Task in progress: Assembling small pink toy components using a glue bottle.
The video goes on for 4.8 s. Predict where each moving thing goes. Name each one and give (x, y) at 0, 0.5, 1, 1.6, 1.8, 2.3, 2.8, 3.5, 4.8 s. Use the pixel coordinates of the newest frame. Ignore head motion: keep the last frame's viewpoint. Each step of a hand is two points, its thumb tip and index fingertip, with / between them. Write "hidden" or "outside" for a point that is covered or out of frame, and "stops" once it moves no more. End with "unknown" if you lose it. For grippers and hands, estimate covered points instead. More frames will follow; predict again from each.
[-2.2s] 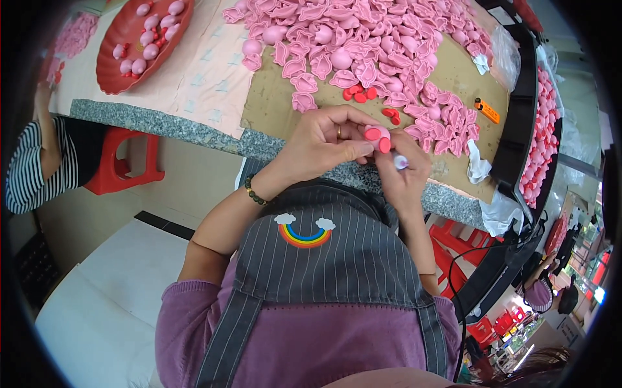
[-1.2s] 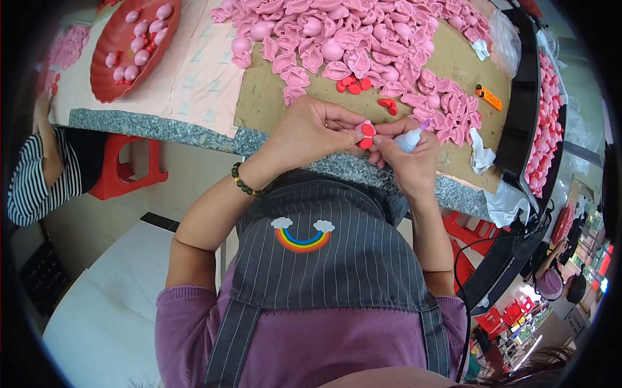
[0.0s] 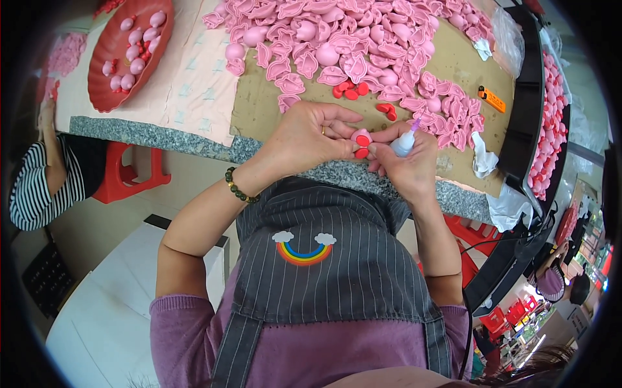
glue bottle with purple nozzle: (404, 143) (404, 143) (405, 144) (405, 143) (404, 143) (416, 143) (386, 154) (395, 142) (376, 164)
round pink toy with red feet: (362, 143) (361, 143) (361, 143) (361, 143) (361, 143) (363, 134) (358, 131) (364, 120) (353, 140)
left hand: (352, 147)/(361, 122) (351, 147)/(358, 122) (358, 149)/(358, 121) (350, 147)/(359, 120) (349, 146)/(358, 120) (356, 138)/(366, 119) (356, 140)/(365, 120) (347, 115)/(369, 105) (347, 146)/(355, 124)
right hand: (373, 143)/(373, 140) (374, 144)/(373, 141) (375, 143)/(372, 141) (376, 144)/(372, 140) (375, 143)/(371, 140) (380, 136)/(384, 128) (356, 147)/(371, 131) (349, 135)/(370, 104) (341, 160)/(364, 140)

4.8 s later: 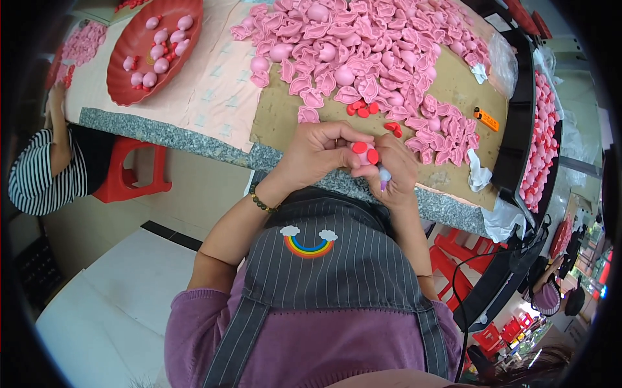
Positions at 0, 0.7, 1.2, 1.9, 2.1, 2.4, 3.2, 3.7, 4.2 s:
glue bottle with purple nozzle: (384, 176) (386, 179) (383, 181) (378, 185) (386, 178) (393, 168) (368, 129) (418, 149) (412, 157)
round pink toy with red feet: (364, 153) (366, 154) (369, 165) (368, 164) (375, 156) (304, 100) (165, 52) stops
hollow pink toy shell: (259, 79) (259, 79) (259, 79) (259, 79) (259, 79) (259, 80) (258, 82) (341, 139) (354, 141)
small red toy feet piece: (368, 110) (368, 110) (368, 110) (368, 110) (368, 110) (368, 110) (366, 112) (385, 130) (377, 146)
left hand: (358, 159)/(366, 139) (361, 159)/(368, 141) (360, 163)/(371, 154) (360, 158)/(365, 153) (371, 159)/(377, 145) (313, 110)/(308, 86) (263, 81)/(257, 72) (347, 144)/(349, 126) (354, 140)/(356, 130)
right hand: (353, 171)/(373, 154) (351, 169)/(371, 156) (353, 164)/(366, 157) (347, 172)/(365, 156) (352, 160)/(377, 160) (368, 152)/(373, 149) (369, 119)/(369, 108) (388, 140)/(392, 133) (378, 149)/(381, 137)

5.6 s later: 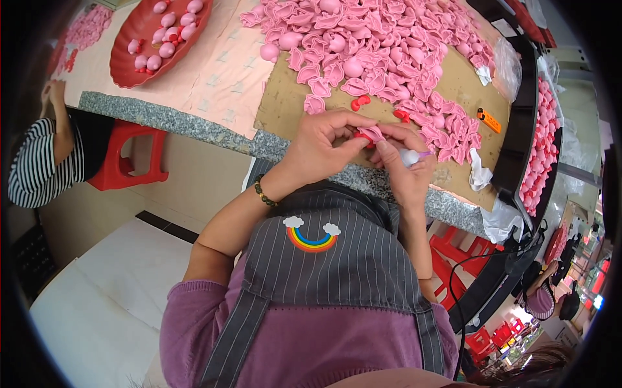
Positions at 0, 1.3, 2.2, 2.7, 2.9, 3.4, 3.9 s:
glue bottle with purple nozzle: (409, 157) (402, 166) (438, 168) (431, 169) (439, 157) (406, 150) (416, 150)
small red toy feet piece: (364, 139) (360, 139) (360, 131) (354, 130) (354, 131) (363, 137) (364, 135)
left hand: (364, 142)/(373, 121) (363, 149)/(368, 104) (358, 138)/(369, 119) (353, 136)/(366, 118) (353, 138)/(368, 118) (363, 151)/(370, 115) (365, 148)/(370, 124)
right hand: (380, 144)/(383, 126) (375, 147)/(375, 136) (429, 170)/(443, 154) (420, 172)/(432, 159) (427, 169)/(439, 151) (382, 148)/(406, 139) (406, 156)/(417, 133)

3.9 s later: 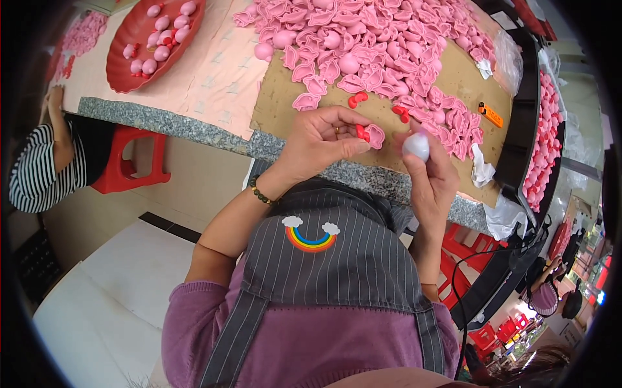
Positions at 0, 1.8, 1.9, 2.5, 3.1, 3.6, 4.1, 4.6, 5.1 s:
glue bottle with purple nozzle: (416, 146) (417, 174) stops
hollow pink toy shell: (374, 136) (371, 138) (371, 138) (371, 138) (371, 137) (370, 136) (366, 130) (365, 125) (364, 124)
small red toy feet piece: (362, 133) (359, 136) (360, 136) (360, 136) (360, 136) (357, 134) (354, 130) (352, 126) (351, 126)
right hand: (406, 153)/(417, 129) (396, 174)/(419, 160) (398, 174)/(422, 161) (399, 172)/(421, 158) (401, 171)/(422, 158) (402, 171)/(421, 157) (402, 169)/(422, 158) (403, 171)/(424, 159) (401, 173)/(421, 163)

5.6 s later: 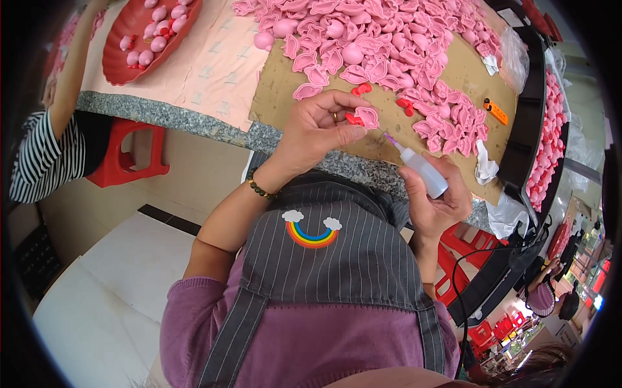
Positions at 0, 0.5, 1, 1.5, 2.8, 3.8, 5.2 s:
left hand: (360, 130)/(365, 104) (363, 134)/(369, 108) (365, 136)/(370, 106) (365, 135)/(370, 105) (360, 134)/(368, 104) (359, 143)/(366, 106) (354, 131)/(363, 99)

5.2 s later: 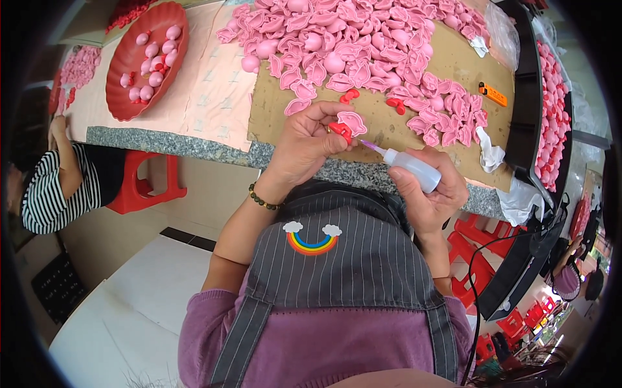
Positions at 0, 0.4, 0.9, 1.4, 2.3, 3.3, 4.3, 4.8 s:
glue bottle with purple nozzle: (411, 169) (413, 171) (413, 169) (413, 168) (410, 164) (485, 148) (479, 41) (493, 87)
handful of pink toy shells: (465, 22) (465, 22) (465, 22) (465, 22) (465, 22) (465, 22) (461, 55) (458, 72)
left hand: (344, 139)/(350, 106) (345, 141)/(352, 108) (347, 142)/(354, 110) (350, 149)/(357, 116) (351, 150)/(358, 116) (339, 140)/(349, 115) stops
right hand: (393, 170)/(409, 155) (397, 171)/(412, 157) (395, 170)/(411, 156) (395, 168)/(411, 154) (394, 164)/(409, 152) (455, 128)/(468, 114) (455, 38)/(450, 24) (478, 77)/(478, 70)

